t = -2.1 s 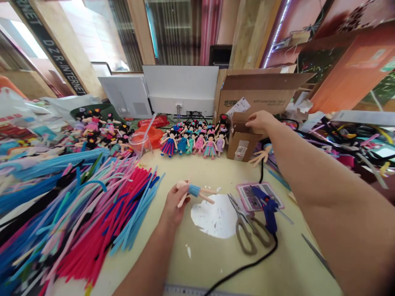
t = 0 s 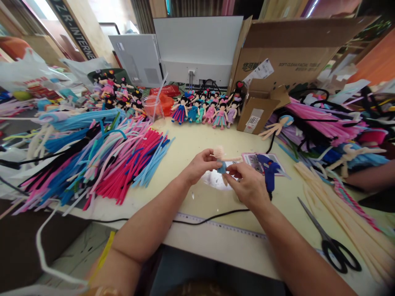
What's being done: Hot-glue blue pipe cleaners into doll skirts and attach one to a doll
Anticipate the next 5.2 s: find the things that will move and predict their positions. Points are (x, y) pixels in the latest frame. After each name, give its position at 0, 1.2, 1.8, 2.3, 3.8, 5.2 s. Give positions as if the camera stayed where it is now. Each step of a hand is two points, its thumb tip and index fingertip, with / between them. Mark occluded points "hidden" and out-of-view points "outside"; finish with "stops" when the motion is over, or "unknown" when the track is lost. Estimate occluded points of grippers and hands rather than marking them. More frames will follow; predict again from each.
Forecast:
left hand: (224, 165)/(220, 157) (224, 163)/(221, 160) (222, 161)/(224, 160) (227, 165)/(228, 162) (223, 161)/(222, 160) (224, 165)/(219, 163)
right hand: (226, 172)/(227, 173) (230, 171)/(229, 177) (230, 170)/(229, 174) (230, 165)/(233, 166) (229, 164)/(228, 162) (218, 175)/(219, 172)

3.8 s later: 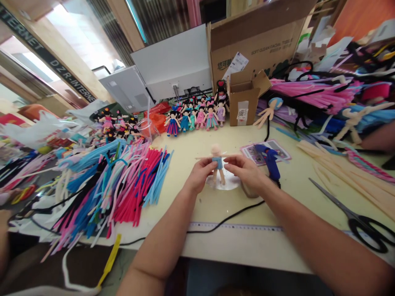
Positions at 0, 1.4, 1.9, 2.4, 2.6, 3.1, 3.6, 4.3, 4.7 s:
beige pipe-cleaner doll with blue top: (217, 163) (217, 169) (218, 168) (218, 163) (216, 165) (217, 165) (226, 128) (235, 120) (222, 121)
left hand: (218, 163)/(219, 161) (219, 167)/(216, 166) (216, 165)/(216, 164) (215, 164)/(218, 160) (213, 161)/(216, 162) (214, 165)/(215, 160) (205, 159)/(205, 155) (205, 161)/(207, 158) (202, 161)/(204, 158)
right hand: (224, 164)/(225, 162) (216, 177)/(219, 174) (216, 179)/(218, 172) (218, 175)/(219, 169) (217, 175)/(219, 170) (220, 174)/(220, 170) (225, 134)/(225, 133) (231, 121)/(236, 119) (219, 125)/(223, 123)

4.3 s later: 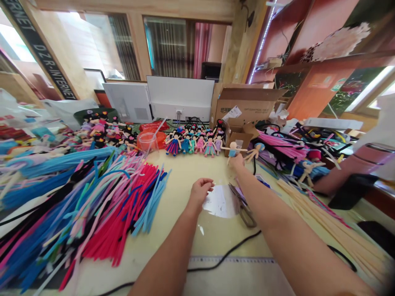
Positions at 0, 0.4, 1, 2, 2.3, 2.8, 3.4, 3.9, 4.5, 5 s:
beige pipe-cleaner doll with blue top: (232, 153) (220, 151) hidden (205, 178) (204, 179) (204, 179) (206, 180) (208, 180) (208, 179) (206, 186)
left hand: (211, 185)/(212, 182) (207, 184)/(207, 182) (203, 180)/(203, 177) (208, 180)/(210, 180) (206, 179)/(209, 181) (204, 178)/(204, 180) (207, 180)/(208, 180) (213, 185)/(214, 178) (213, 182)/(210, 177) (212, 179)/(209, 180)
right hand: (230, 153)/(233, 152) (218, 154)/(220, 153) unknown

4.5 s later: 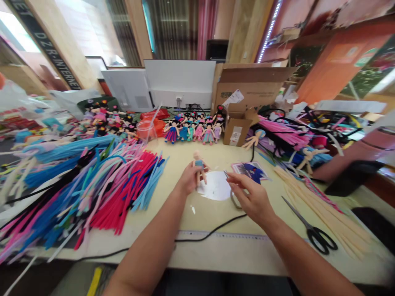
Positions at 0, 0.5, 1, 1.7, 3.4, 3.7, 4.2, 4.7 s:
beige pipe-cleaner doll with blue top: (199, 164) (197, 171) (199, 172) (201, 171) (201, 171) (203, 172) stops
black smartphone: (349, 178) (353, 174) (351, 173) (353, 172) (361, 171) (357, 172) stops
left hand: (203, 167)/(201, 163) (203, 164)/(201, 165) (204, 165)/(202, 165) (207, 165)/(204, 165) (208, 165)/(204, 166) (211, 167)/(207, 168) stops
right hand: (231, 183)/(227, 173) (334, 175)/(368, 175) (327, 175)/(351, 175) (328, 175)/(358, 176) (337, 178)/(356, 175) (336, 182)/(355, 182) (333, 182)/(351, 180) (330, 181)/(347, 180)

